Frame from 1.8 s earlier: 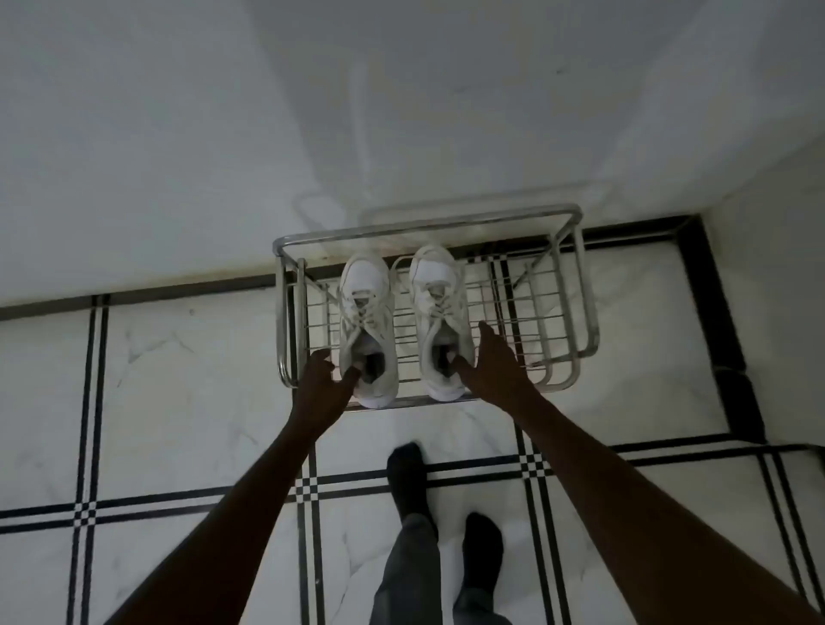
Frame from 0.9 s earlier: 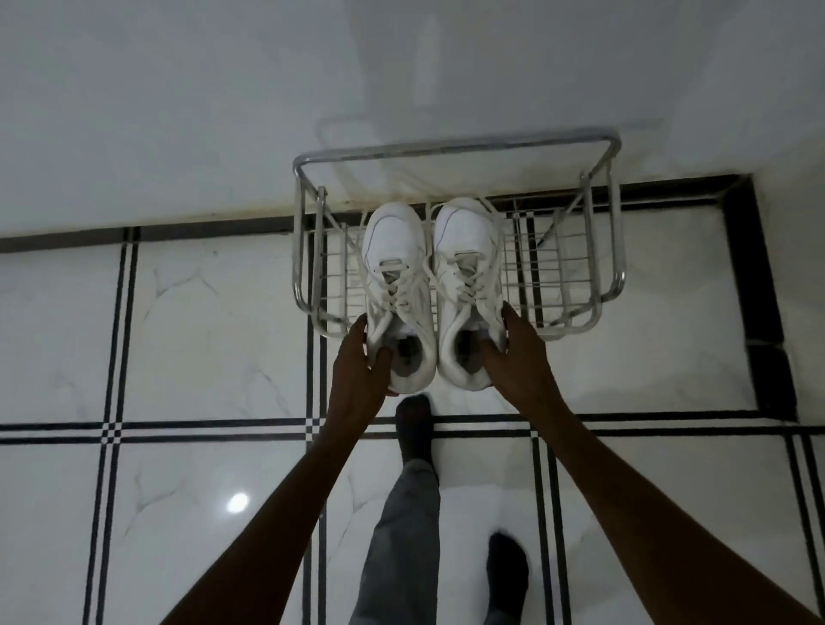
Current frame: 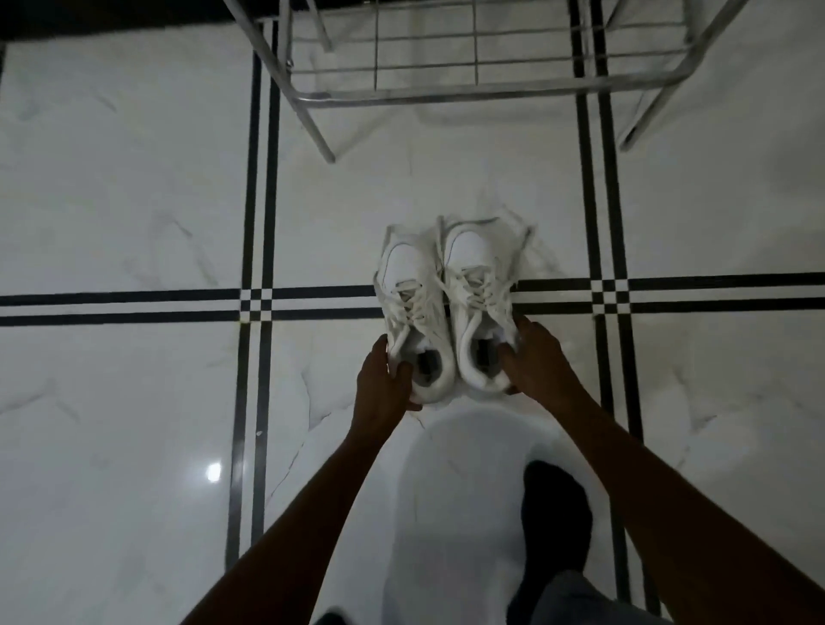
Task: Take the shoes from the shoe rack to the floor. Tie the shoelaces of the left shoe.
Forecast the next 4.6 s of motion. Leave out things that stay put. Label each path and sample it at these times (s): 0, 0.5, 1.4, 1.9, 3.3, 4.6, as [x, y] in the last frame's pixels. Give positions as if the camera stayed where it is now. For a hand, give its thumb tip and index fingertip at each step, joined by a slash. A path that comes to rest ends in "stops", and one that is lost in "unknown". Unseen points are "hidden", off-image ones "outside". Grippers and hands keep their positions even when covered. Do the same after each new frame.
white sneaker: [415, 318] [413, 325] [403, 332] [396, 341] [387, 361] [394, 345]
left hand: [404, 363]/[398, 336] [401, 318]/[395, 311] [368, 308]/[369, 316] [368, 314]/[367, 328] [353, 293]/[383, 309] [316, 341]/[314, 338]
right hand: [501, 343]/[506, 321] [443, 320]/[445, 312] [434, 305]/[431, 295] [399, 315]/[404, 317] [395, 307]/[390, 300] [464, 312]/[477, 300]

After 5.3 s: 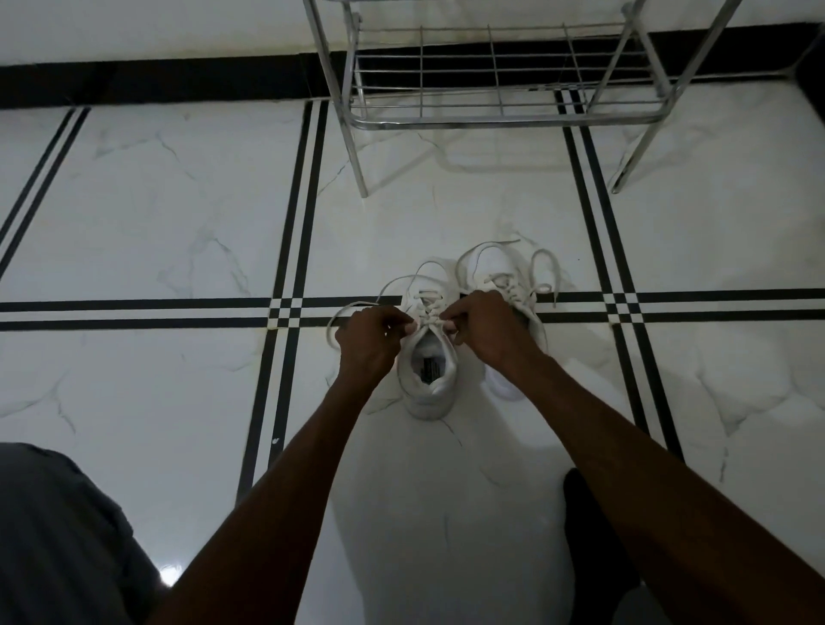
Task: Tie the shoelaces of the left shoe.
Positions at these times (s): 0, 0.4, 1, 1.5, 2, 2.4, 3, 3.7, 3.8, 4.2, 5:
left hand: [411, 324]/[413, 323] [371, 345]/[395, 336] [382, 337]/[400, 344] [401, 268]/[412, 290] [409, 291]/[423, 283] [412, 301]/[407, 276] [411, 293]/[399, 279] [378, 316]/[376, 317] [377, 322]/[376, 326] [369, 326]/[369, 328] [417, 324]/[416, 321]
right hand: [460, 330]/[447, 328] [475, 331]/[462, 340] [470, 334]/[461, 339] [442, 272]/[427, 281] [436, 286]/[443, 280] [413, 292]/[416, 293] [435, 303]/[429, 297] [493, 300]/[498, 303] [498, 301]/[498, 302] [508, 311]/[503, 309] [470, 327]/[457, 334]

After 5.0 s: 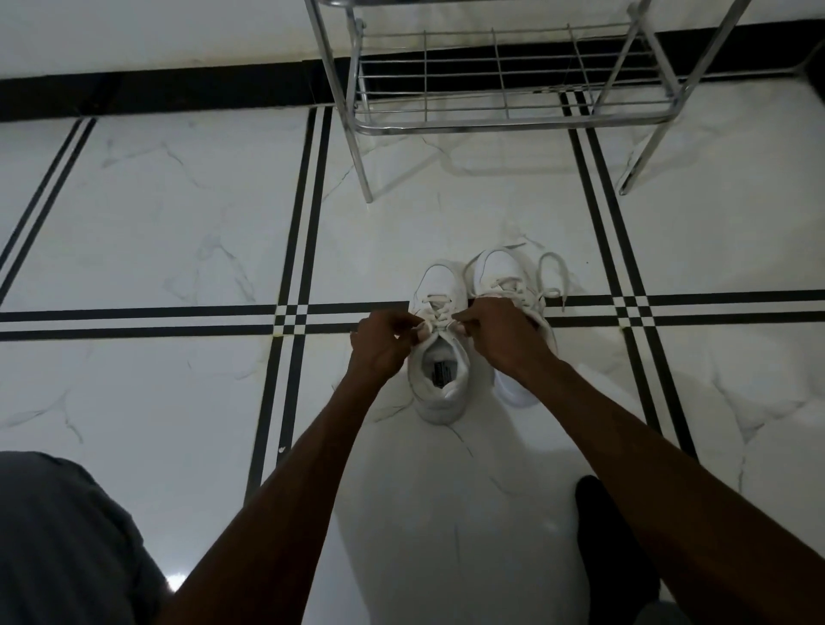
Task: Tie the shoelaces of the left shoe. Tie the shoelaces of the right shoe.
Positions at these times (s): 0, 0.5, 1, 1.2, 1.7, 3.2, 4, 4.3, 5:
white sneaker: [440, 341] [440, 343] [438, 341] [422, 337] [407, 328] stops
white sneaker: [511, 326] [511, 326] [511, 326] [511, 326] [515, 323] [499, 332] stops
left hand: [423, 330]/[423, 327] [378, 348]/[405, 336] [412, 323]/[415, 329] [396, 306]/[414, 324] [447, 295]/[450, 300] [475, 299]/[464, 314] [470, 258]/[496, 289] [476, 258]/[491, 278] [390, 289]/[399, 283]
right hand: [478, 332]/[465, 339] [476, 325]/[469, 329] [452, 334]/[446, 326] [433, 322]/[430, 309] [487, 295]/[482, 301] [517, 301]/[518, 306] [488, 291]/[501, 301] [502, 277]/[504, 269] [555, 295]/[559, 302]

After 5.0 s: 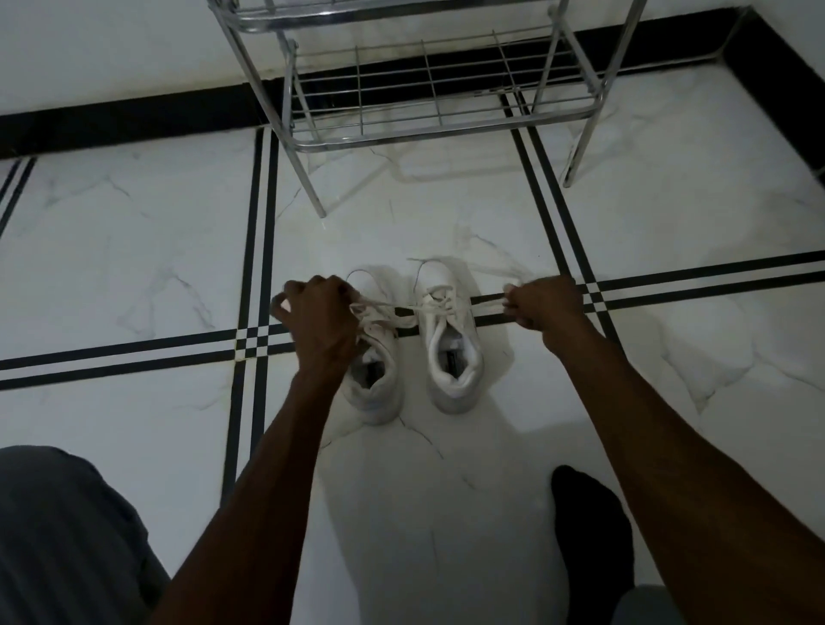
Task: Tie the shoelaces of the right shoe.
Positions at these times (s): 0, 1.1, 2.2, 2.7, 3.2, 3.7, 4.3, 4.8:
left hand: [341, 302]/[351, 295] [400, 328]/[417, 320] [413, 289]/[415, 318] [412, 278]/[428, 289] [427, 290]/[439, 278] [435, 292]/[420, 272] [422, 294]/[430, 270] [399, 315]/[400, 313]
right hand: [504, 291]/[508, 297] [477, 302]/[469, 303] [488, 275]/[483, 299] [461, 287]/[446, 268] [448, 289]/[451, 285] [444, 279]/[445, 280] [444, 289]/[450, 285] [500, 310]/[512, 316]

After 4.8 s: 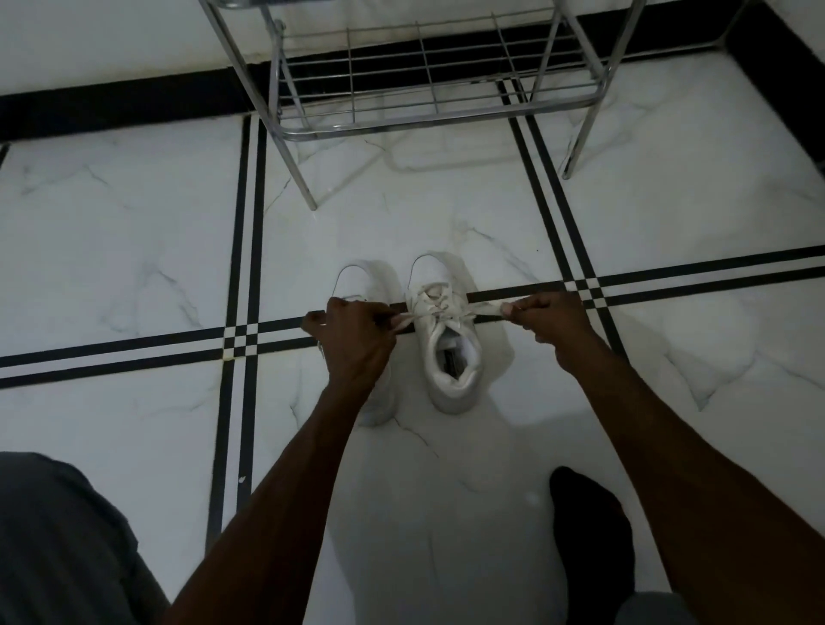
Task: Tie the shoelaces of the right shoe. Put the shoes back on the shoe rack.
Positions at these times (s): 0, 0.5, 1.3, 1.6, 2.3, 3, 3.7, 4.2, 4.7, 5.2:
white sneaker: [361, 339] [361, 339] [361, 339] [361, 339] [361, 339] [361, 339] [361, 343] [386, 295] outside outside
white sneaker: [443, 332] [446, 334] [448, 334] [450, 334] [446, 332] [446, 333] [423, 331] [449, 288] outside outside
left hand: [394, 314]/[395, 311] [382, 326]/[388, 320] [383, 332]/[394, 321] [387, 327]/[402, 314] [446, 331]/[427, 307] [434, 325]/[420, 313] [369, 365]/[347, 341] [379, 325]/[366, 305] outside outside
right hand: [498, 308]/[511, 313] [499, 310]/[511, 311] [522, 313]/[517, 312] [500, 318]/[505, 305] [457, 345]/[468, 310] [455, 345]/[469, 313] [428, 350]/[441, 316] [465, 319]/[465, 289] outside outside

